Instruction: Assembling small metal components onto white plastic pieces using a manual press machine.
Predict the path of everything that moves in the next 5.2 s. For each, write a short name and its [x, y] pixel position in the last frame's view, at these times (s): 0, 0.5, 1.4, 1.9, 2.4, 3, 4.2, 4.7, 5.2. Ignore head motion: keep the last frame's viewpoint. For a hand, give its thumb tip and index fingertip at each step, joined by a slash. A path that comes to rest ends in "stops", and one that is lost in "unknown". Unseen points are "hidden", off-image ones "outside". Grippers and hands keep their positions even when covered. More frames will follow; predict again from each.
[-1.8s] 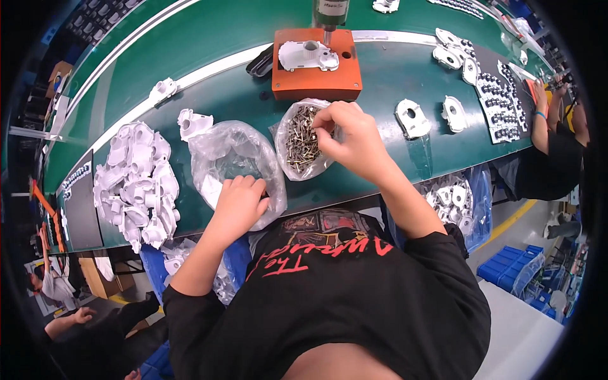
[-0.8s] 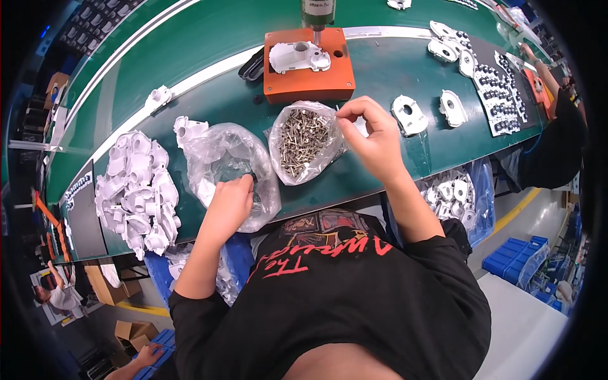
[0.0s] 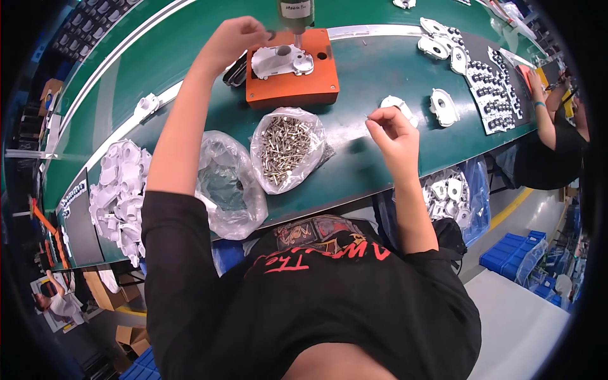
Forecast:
white plastic housing assembly: [281, 62] [281, 62] [283, 60] [275, 61] [270, 60] [276, 59] [275, 51] outside outside
white plastic housing: [147, 105] [147, 105] [147, 105] [147, 105] [147, 105] [147, 105] [147, 105] [155, 90] [166, 71]
white plastic cover plate: [444, 107] [444, 107] [444, 107] [444, 107] [444, 107] [444, 107] hidden [443, 126] [411, 118]
small black round wheel: [270, 34] [298, 55] [300, 56] [300, 56] [300, 56] [300, 56] hidden hidden hidden
small metal pin: [368, 119] [360, 110] [305, 52] [304, 52] hidden hidden hidden hidden hidden
left hand: [267, 36]/[263, 38] [290, 47]/[289, 45] [292, 77]/[279, 57] [294, 76]/[283, 60] [293, 75]/[286, 63] [293, 76]/[283, 63] [283, 59]/[270, 41] [170, 67]/[160, 57] [162, 69]/[169, 63]
right hand: [368, 122]/[370, 117] [363, 108]/[363, 102] [305, 49]/[309, 44] [313, 60]/[306, 53] outside unknown

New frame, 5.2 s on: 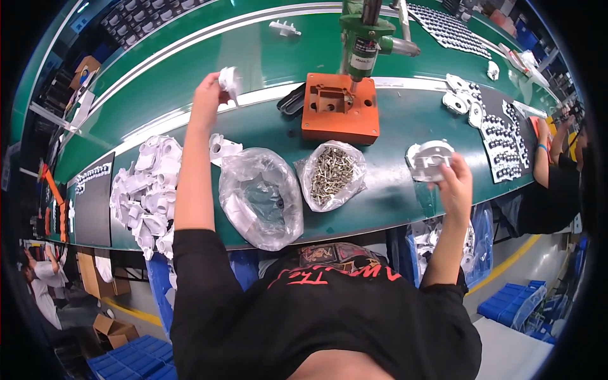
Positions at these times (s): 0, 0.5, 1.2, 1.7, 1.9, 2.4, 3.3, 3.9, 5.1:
white plastic housing: [229, 84] [315, 158] [302, 135] [345, 97] [343, 97] [339, 101] stops
white plastic cover plate: [433, 162] [337, 164] [318, 154] hidden hidden hidden hidden hidden hidden
small black round wheel: hidden hidden hidden hidden [280, 203] [280, 203] [279, 202] [272, 189] [346, 96]
small metal pin: hidden hidden hidden hidden hidden hidden hidden [311, 178] [388, 139]
left hand: [222, 80]/[228, 77] [314, 148]/[326, 135] [300, 157]/[295, 149] [332, 101]/[333, 96] [336, 104]/[335, 97] [330, 111]/[332, 100] [277, 204]/[275, 197] [266, 185]/[263, 176] [342, 89]/[342, 83]
right hand: [441, 164]/[438, 151] [349, 163]/[341, 128] [331, 163]/[332, 154] [331, 175]/[332, 164] [329, 182]/[328, 167] [332, 181]/[330, 169] [323, 184]/[321, 175] [314, 180]/[315, 175] [389, 144]/[388, 138]

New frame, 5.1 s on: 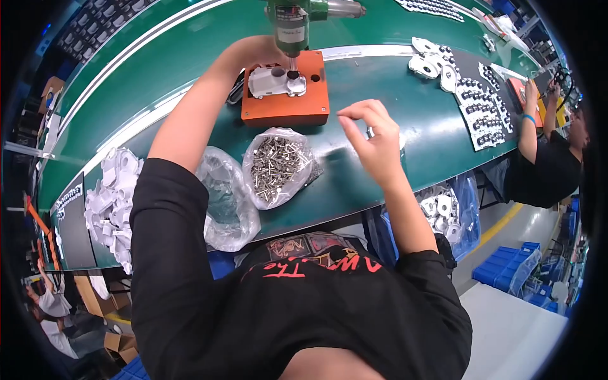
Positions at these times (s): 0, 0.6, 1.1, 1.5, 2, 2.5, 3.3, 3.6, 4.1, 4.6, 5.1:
white plastic housing: [276, 83] [283, 82] [276, 80] [274, 81] [270, 82] [271, 82] [270, 84] [271, 85] [235, 81] [162, 75] [162, 75]
white plastic housing: [172, 153] [172, 153] [172, 153] [172, 153] [172, 153] [172, 153] [172, 153] [172, 153] [172, 153] [175, 155] [167, 123]
white plastic cover plate: [379, 139] [379, 139] [379, 139] [379, 139] [379, 139] [379, 139] [379, 139] [379, 139] [379, 143] [385, 143] [334, 135]
small metal pin: [339, 116] [298, 70] [301, 71] [301, 72] hidden hidden hidden hidden hidden hidden hidden
left hand: [289, 66]/[290, 59] [276, 82]/[276, 70] [295, 103]/[287, 83] [296, 101]/[285, 82] [298, 100]/[284, 81] [302, 104]/[287, 79] [296, 96]/[278, 78] [289, 84]/[278, 67] [244, 73]/[229, 69] [177, 127]/[164, 121] [167, 105]/[166, 100]
right hand: [340, 122]/[339, 116] [303, 71]/[303, 70] [302, 69]/[302, 69] [301, 76]/[307, 71] outside unknown

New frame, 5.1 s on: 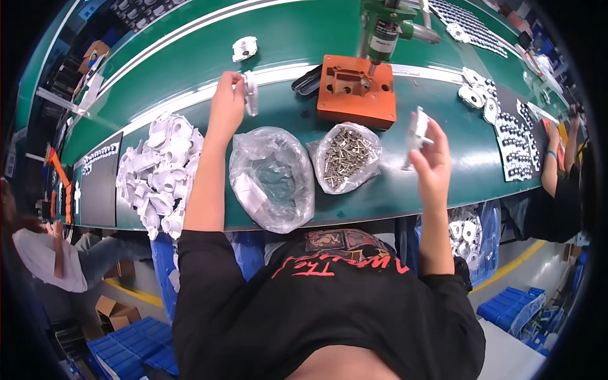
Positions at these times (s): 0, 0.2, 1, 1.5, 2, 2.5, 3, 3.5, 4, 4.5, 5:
white plastic housing: [250, 93] [309, 109] [338, 112] [337, 93] [364, 80] [353, 83] stops
white plastic cover plate: [418, 133] [341, 122] [307, 130] [321, 104] hidden hidden hidden hidden hidden hidden hidden
small black round wheel: hidden hidden hidden hidden hidden hidden [294, 190] [294, 190] [290, 173] [284, 140] [341, 70]
small metal pin: hidden hidden hidden hidden hidden hidden hidden hidden [342, 145] [350, 143] [379, 144]
left hand: [238, 81]/[238, 77] [295, 99]/[303, 91] [317, 121]/[326, 115] [341, 115]/[329, 106] [352, 86]/[351, 85] [340, 101]/[337, 93] [282, 214]/[287, 198] [295, 178]/[291, 163] [287, 177]/[285, 168] [285, 143]/[278, 141] [344, 61]/[338, 60]
right hand: [409, 151]/[425, 117] [338, 158]/[361, 97] [345, 139]/[377, 77] [355, 155]/[360, 125] [345, 162]/[343, 149] [346, 158]/[346, 146] [341, 151]/[342, 144] [343, 150]/[346, 146] [344, 145]/[349, 142] [354, 143]/[359, 142] [380, 144]/[382, 137]

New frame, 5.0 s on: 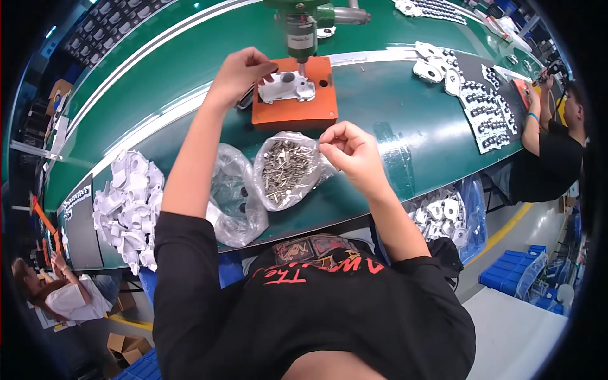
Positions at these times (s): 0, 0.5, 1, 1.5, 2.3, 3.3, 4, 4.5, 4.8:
white plastic housing: [286, 88] [286, 88] [286, 88] [286, 85] [283, 87] [281, 85] [291, 81] [275, 74] [198, 67]
metal press lever with red knob: outside outside outside outside outside [379, 59] outside stops
white plastic cover plate: [452, 82] [452, 82] [452, 82] [452, 82] [452, 82] [452, 82] [452, 82] [427, 68] [415, 109]
white plastic cover plate: [427, 71] [427, 71] [427, 71] [427, 71] [427, 71] [427, 71] [427, 71] [414, 81] [385, 130]
small black round wheel: [269, 77] [301, 81] [302, 83] [302, 83] [302, 83] [302, 83] [302, 83] hidden hidden
small metal pin: [319, 148] [339, 141] [326, 125] [307, 76] hidden hidden hidden hidden hidden
left hand: [275, 65]/[270, 65] [296, 77]/[297, 71] [298, 72]/[298, 59] [303, 115]/[284, 86] [306, 123]/[293, 88] [307, 125]/[293, 92] [289, 93]/[276, 77] [281, 88]/[273, 69] [214, 70]/[199, 63]
right hand: [320, 147]/[322, 140] [341, 141]/[341, 135] [329, 123]/[330, 117] [310, 77]/[312, 73] [353, 55]/[346, 49] [335, 139]/[347, 117] [396, 19]/[402, 9] [412, 81]/[422, 71] [393, 127]/[394, 107]

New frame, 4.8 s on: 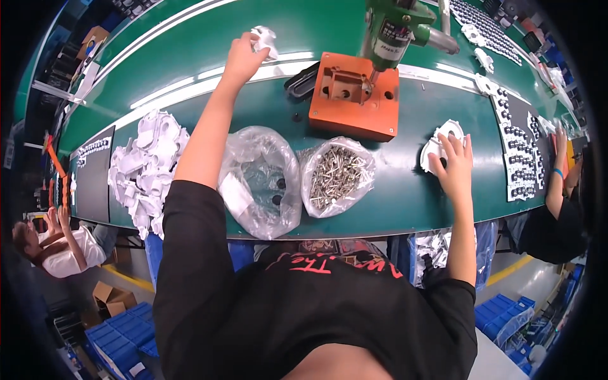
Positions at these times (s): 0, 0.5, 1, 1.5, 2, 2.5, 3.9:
white plastic housing: [264, 42] [217, 62] stops
white plastic cover plate: [465, 144] [475, 156] [498, 138] [364, 159] [297, 199] [266, 212] [297, 144]
white plastic cover plate: [432, 157] [428, 173] stops
white plastic cover plate: [450, 133] [438, 142] stops
white plastic housing: hidden hidden [173, 194] [166, 158] [159, 150] [241, 208] [289, 113]
left hand: [272, 48]/[257, 35] [178, 150]/[168, 133] [183, 201]/[167, 185] [179, 174]/[162, 161] [173, 144]/[155, 143] [238, 176]/[249, 176] [274, 136]/[274, 135]
right hand: [438, 153]/[443, 134] [475, 160]/[485, 142] [500, 144]/[500, 134] [390, 157]/[391, 115] [318, 191]/[310, 148] [289, 196]/[279, 143] [330, 178]/[329, 173]

